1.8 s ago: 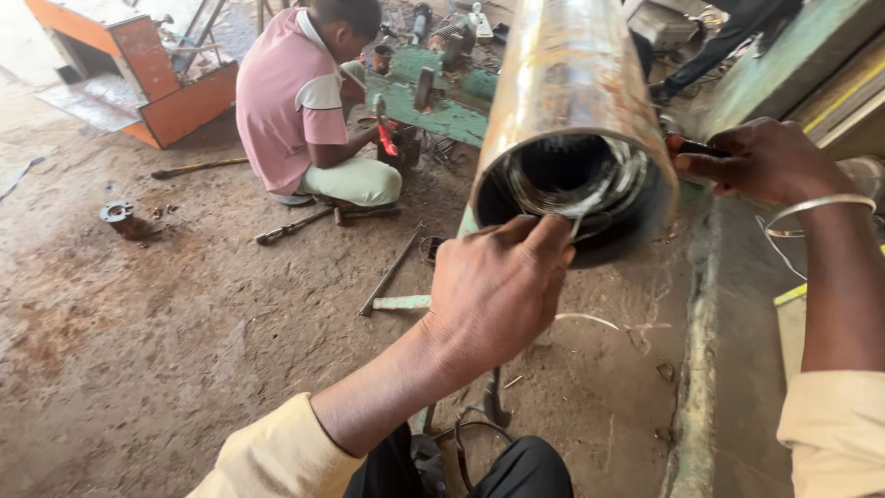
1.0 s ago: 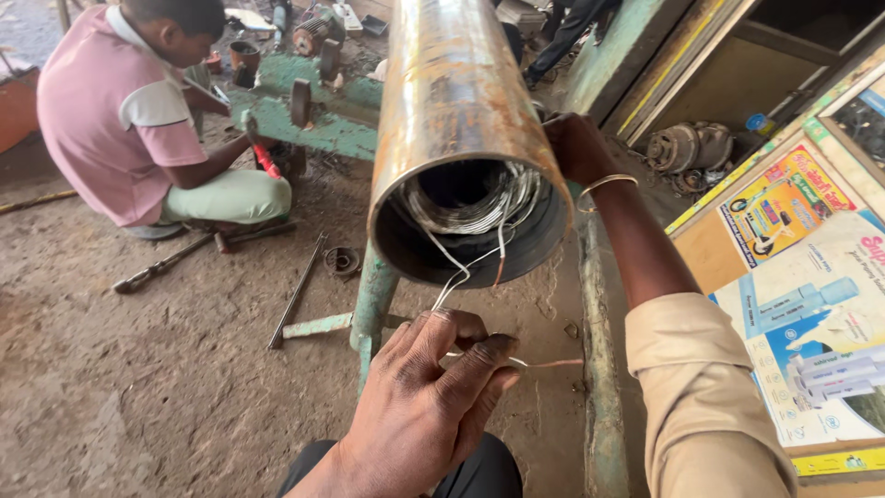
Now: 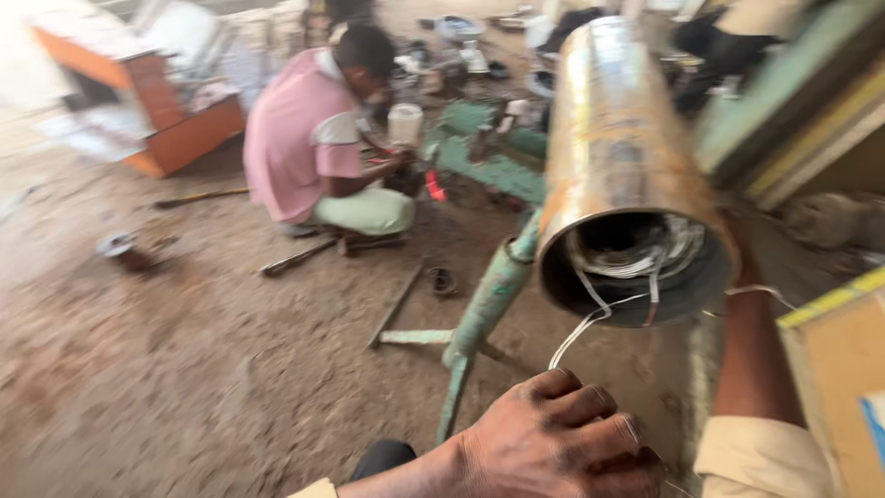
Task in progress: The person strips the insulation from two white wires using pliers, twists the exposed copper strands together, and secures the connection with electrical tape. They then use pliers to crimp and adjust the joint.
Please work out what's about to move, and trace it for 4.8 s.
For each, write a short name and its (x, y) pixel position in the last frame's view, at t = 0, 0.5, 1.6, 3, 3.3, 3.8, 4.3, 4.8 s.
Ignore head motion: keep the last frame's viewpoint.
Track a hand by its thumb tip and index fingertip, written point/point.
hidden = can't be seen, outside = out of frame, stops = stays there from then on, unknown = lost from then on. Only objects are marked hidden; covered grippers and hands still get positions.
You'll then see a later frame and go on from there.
long white wire with copper tip: (564, 349) (568, 346) (583, 350) (593, 350) (604, 339) (613, 318) (611, 313) (604, 313)
short white wire with copper tip: (654, 288) (654, 288) (654, 288) (654, 288) (654, 288) (643, 290) (646, 290) (633, 301)
left hand: (621, 476)/(637, 467) (620, 439)/(661, 417) (600, 419)/(586, 397) (581, 374)/(567, 365) (594, 350)/(574, 344) (609, 328)/(607, 308) (622, 320)/(615, 304) (611, 317)/(605, 299)
right hand: (694, 201)/(688, 199) (664, 192)/(648, 196) (683, 207)/(673, 191) (770, 267)/(765, 247) (664, 302)/(671, 308) (631, 285)/(630, 279) (622, 299)/(630, 284) (622, 305)/(629, 279)

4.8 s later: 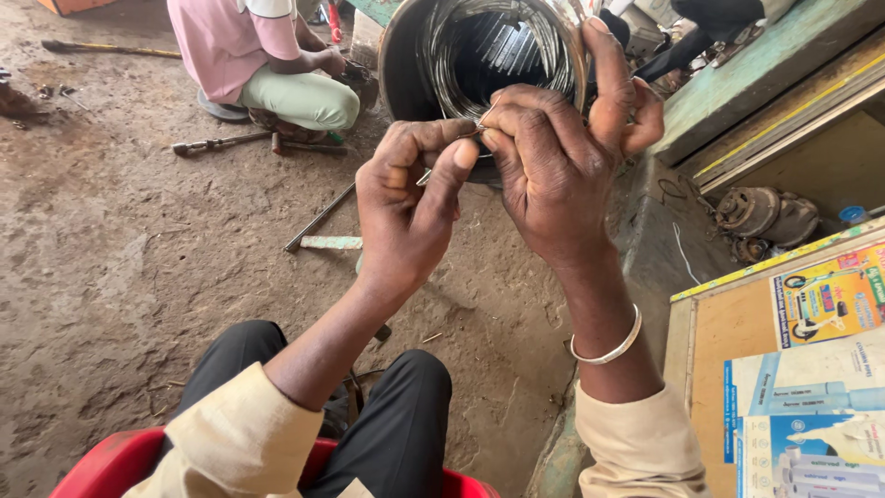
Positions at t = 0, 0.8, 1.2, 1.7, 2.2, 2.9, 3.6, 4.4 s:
short white wire with copper tip: (481, 127) (483, 115) (479, 112) (479, 112) (474, 125) (481, 166) (488, 164) (476, 148)
left hand: (460, 147)/(466, 138) (448, 133)/(466, 136) (453, 132)/(466, 124) (457, 136)/(468, 127) (456, 127)/(460, 137) (462, 132)/(457, 151) (455, 134)/(462, 149) (463, 137)/(454, 152)
right hand: (469, 128)/(490, 114) (466, 125)/(485, 116) (474, 126)/(489, 117) (462, 122)/(480, 116) (470, 124)/(478, 107) (495, 171)/(496, 130) (477, 177)/(482, 130) (470, 165)/(479, 139)

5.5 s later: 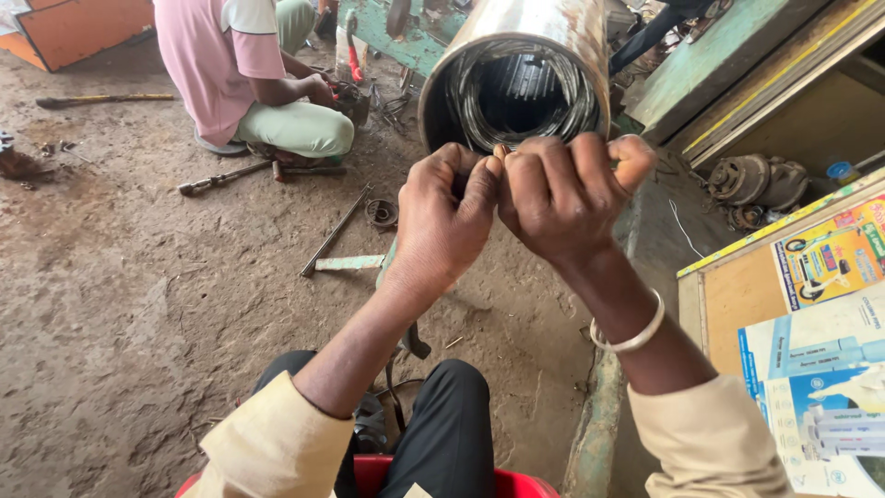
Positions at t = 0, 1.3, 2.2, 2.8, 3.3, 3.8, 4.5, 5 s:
long white wire with copper tip: (492, 155) (499, 159) (506, 167) (498, 163) (498, 168) (495, 170) (499, 173) (482, 163)
left hand: (494, 158)/(477, 186) (494, 154)/(496, 177) (499, 171)/(501, 181) (490, 157)/(492, 177) (493, 164)/(491, 176) (496, 164)/(486, 184) (496, 159)/(485, 179) (499, 180)/(496, 156)
right hand: (503, 141)/(524, 166) (513, 164)/(514, 148) (523, 164)/(524, 153) (511, 162)/(509, 136) (510, 163)/(505, 143) (506, 171)/(522, 166) (516, 170)/(517, 161) (520, 172)/(523, 163)

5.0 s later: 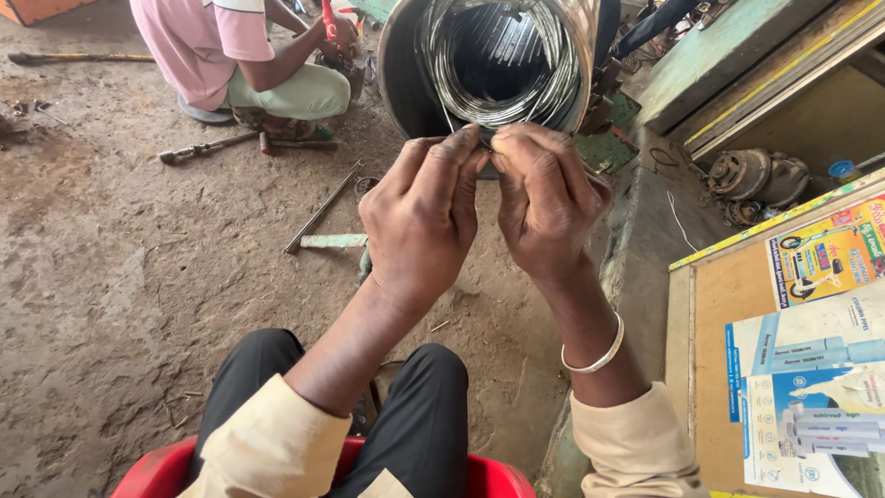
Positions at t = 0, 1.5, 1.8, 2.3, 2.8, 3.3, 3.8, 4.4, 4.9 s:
red-handled pliers: hidden hidden hidden hidden hidden (622, 97) (746, 281) (526, 377) (557, 335)
long white wire with copper tip: (456, 133) (455, 138) (456, 144) (458, 157) (469, 190) (480, 180) (473, 169) (473, 177) (477, 190)
short white wire with copper tip: hidden hidden hidden (516, 147) (533, 147) (530, 164) (524, 150) (526, 164) (535, 176)
left hand: (475, 153)/(471, 126) (471, 170)/(483, 137) (476, 169)/(477, 145) (468, 179)/(470, 169) (441, 219)/(444, 182) (496, 211)/(498, 192) (488, 194)/(484, 184) (492, 205)/(492, 194) (494, 236)/(508, 196)
right hand: (498, 145)/(502, 135) (498, 155)/(502, 149) (503, 159)/(504, 152) (618, 143)/(620, 137) (601, 130)/(597, 103) (633, 118)/(653, 131) (718, 303)/(717, 295) (527, 401)/(510, 385) (577, 380)/(534, 375)

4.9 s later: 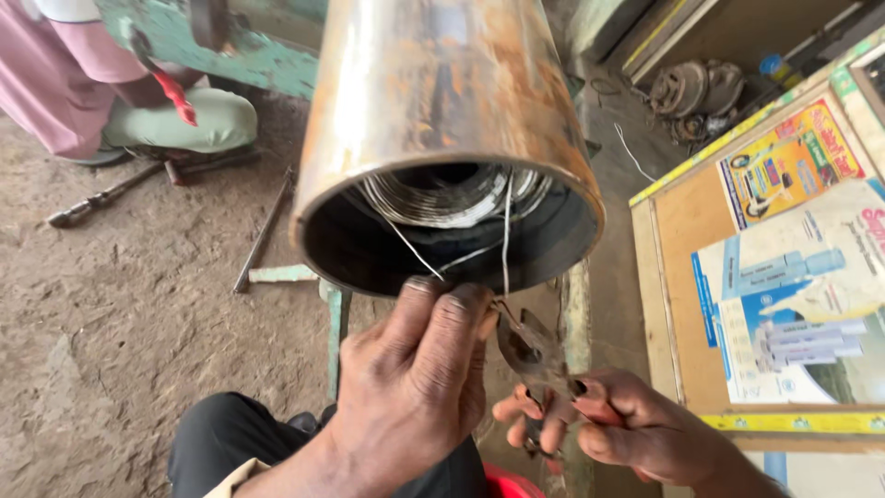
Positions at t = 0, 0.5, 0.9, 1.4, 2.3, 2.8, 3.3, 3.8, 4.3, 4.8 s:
red-handled pliers: (556, 383) (566, 363) (546, 360) (496, 327) (521, 375) (519, 369) (509, 338) (486, 338) (483, 379) (465, 337)
long white wire with copper tip: (442, 278) (439, 273) (436, 272) (412, 248) (434, 279) (434, 277) (423, 274) (417, 271) (420, 279) (414, 262)
short white wire with copper tip: (506, 249) (502, 244) (500, 245) (478, 231) (489, 240) (497, 235) (479, 233) (460, 232) (466, 244) (455, 229)
left hand: (473, 324)/(482, 286) (477, 320)/(486, 294) (462, 335)/(483, 288) (447, 299)/(464, 272) (459, 322)/(469, 297) (468, 325)/(473, 296) (455, 322)/(464, 287) (445, 307)/(444, 289) (445, 309)/(447, 284) (421, 294)/(447, 267)
right hand: (589, 440)/(540, 428) (615, 401)/(557, 390) (554, 443)/(575, 431) (476, 363)/(482, 368) (517, 437)/(490, 380) (511, 436)/(490, 409) (500, 377)/(493, 379) (479, 381)/(460, 357) (473, 436)/(459, 402) (454, 364)/(467, 366)

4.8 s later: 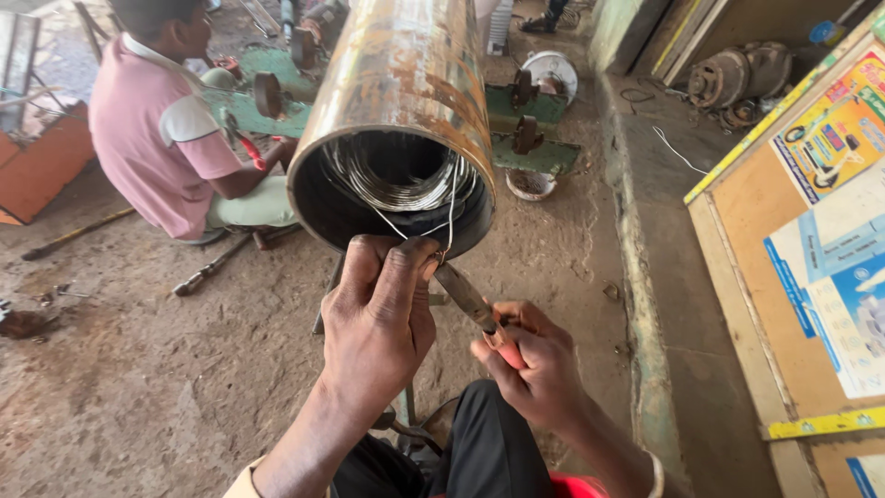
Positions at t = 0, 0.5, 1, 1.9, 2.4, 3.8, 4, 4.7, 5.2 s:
red-handled pliers: (487, 321) (504, 309) (562, 331) (565, 343) (567, 350) (468, 328) (468, 319) (496, 375) (484, 434)
long white wire with copper tip: (408, 241) (397, 237) (408, 256) (400, 256) (406, 261) (397, 251) (383, 263) (337, 302) hidden
short white wire with copper tip: (451, 221) (447, 217) (475, 223) (474, 226) (468, 240) (456, 227) (467, 217) hidden hidden
left hand: (420, 268)/(431, 239) (423, 255)/(426, 240) (447, 276)/(447, 262) (447, 284)/(445, 269) (438, 301)/(447, 275) (424, 277)/(418, 270) (429, 261)/(421, 258) outside outside
right hand: (480, 345)/(493, 348) (499, 340)/(506, 335) (600, 369)/(586, 389) (603, 380)/(591, 408) (613, 381)/(589, 396) (442, 372)/(448, 379) (447, 343)/(446, 347) (475, 362)/(468, 367) (487, 396)/(474, 401)

